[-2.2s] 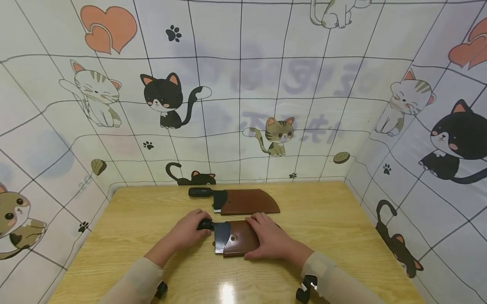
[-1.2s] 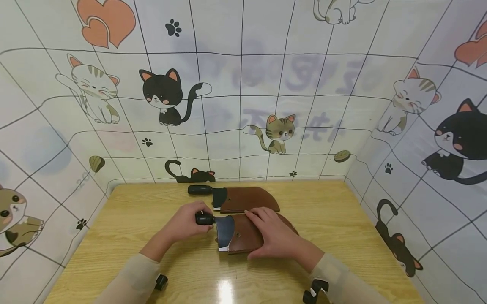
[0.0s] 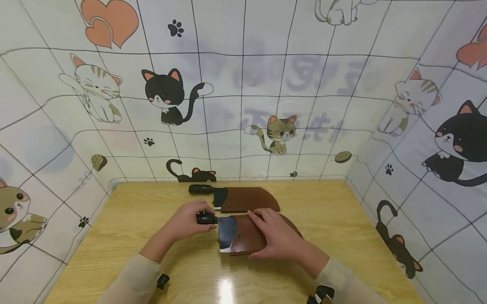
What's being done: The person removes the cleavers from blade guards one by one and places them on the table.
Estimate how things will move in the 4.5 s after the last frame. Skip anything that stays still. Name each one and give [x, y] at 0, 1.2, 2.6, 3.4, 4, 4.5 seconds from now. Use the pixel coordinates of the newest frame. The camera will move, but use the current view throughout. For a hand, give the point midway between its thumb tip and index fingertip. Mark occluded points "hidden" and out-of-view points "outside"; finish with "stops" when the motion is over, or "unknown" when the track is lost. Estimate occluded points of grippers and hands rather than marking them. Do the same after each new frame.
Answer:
left hand: [218, 223] [219, 218] [216, 219] [205, 218] stops

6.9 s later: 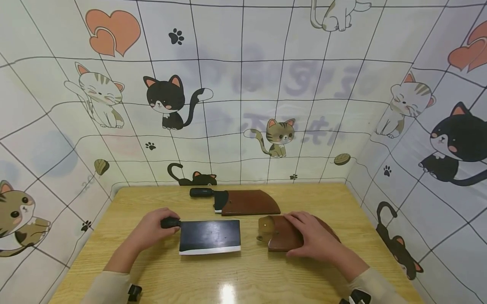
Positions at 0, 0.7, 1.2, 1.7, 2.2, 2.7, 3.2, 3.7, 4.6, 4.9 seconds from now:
left hand: [181, 225] [179, 227] [179, 228] [179, 231] [180, 230] [183, 222] [199, 201] [211, 193] [216, 192] [216, 193]
right hand: [288, 235] [292, 237] [290, 240] [289, 240] [289, 240] [289, 231] [271, 213] [251, 200] [234, 201] [233, 203]

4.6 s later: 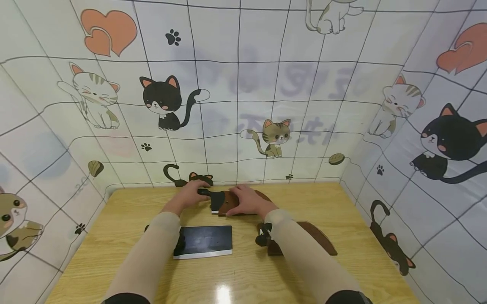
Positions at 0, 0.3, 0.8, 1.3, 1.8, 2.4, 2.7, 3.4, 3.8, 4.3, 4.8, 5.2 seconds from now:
brown leather blade guard: [245, 203] [246, 203] [246, 203] [246, 202] [249, 200] [252, 200] [255, 200] [256, 199] [257, 199] [258, 197] stops
right hand: [231, 201] [230, 203] [229, 204] [230, 203] [231, 201] [233, 201] [234, 201] [236, 201] [237, 200] [239, 198] stops

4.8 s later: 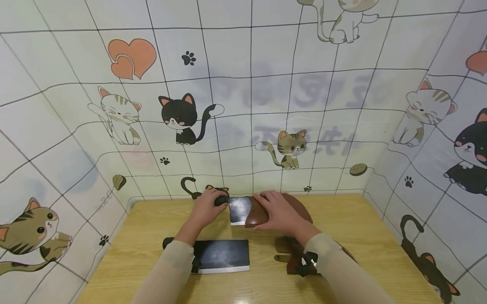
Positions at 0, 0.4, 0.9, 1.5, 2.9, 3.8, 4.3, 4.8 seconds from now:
black-handled cleaver: [240, 209] [240, 210] [239, 209] [237, 209] [231, 210] [225, 210] [221, 212] [218, 215]
brown leather blade guard: [276, 210] [277, 211] [278, 211] [283, 211] [288, 211] [298, 210] [303, 212] [308, 215]
left hand: [231, 201] [230, 201] [229, 200] [225, 201] [217, 201] [209, 203] [204, 204] [202, 206]
right hand: [257, 212] [257, 212] [258, 212] [262, 212] [268, 211] [278, 210] [283, 212] [289, 215]

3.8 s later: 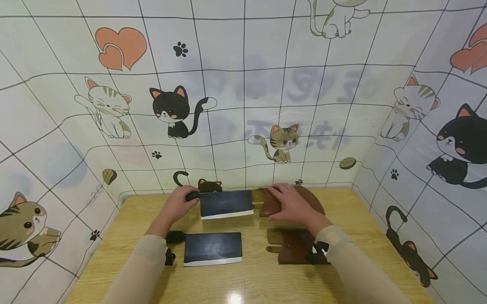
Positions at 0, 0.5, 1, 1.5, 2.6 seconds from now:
black-handled cleaver: [218, 203] [214, 205] [211, 209] [209, 211] [208, 213]
brown leather blade guard: [289, 203] [294, 204] [299, 208] [300, 210] [299, 212]
left hand: [201, 196] [197, 198] [195, 200] [193, 203] [194, 205]
right hand: [270, 203] [275, 205] [281, 207] [284, 208] [283, 212]

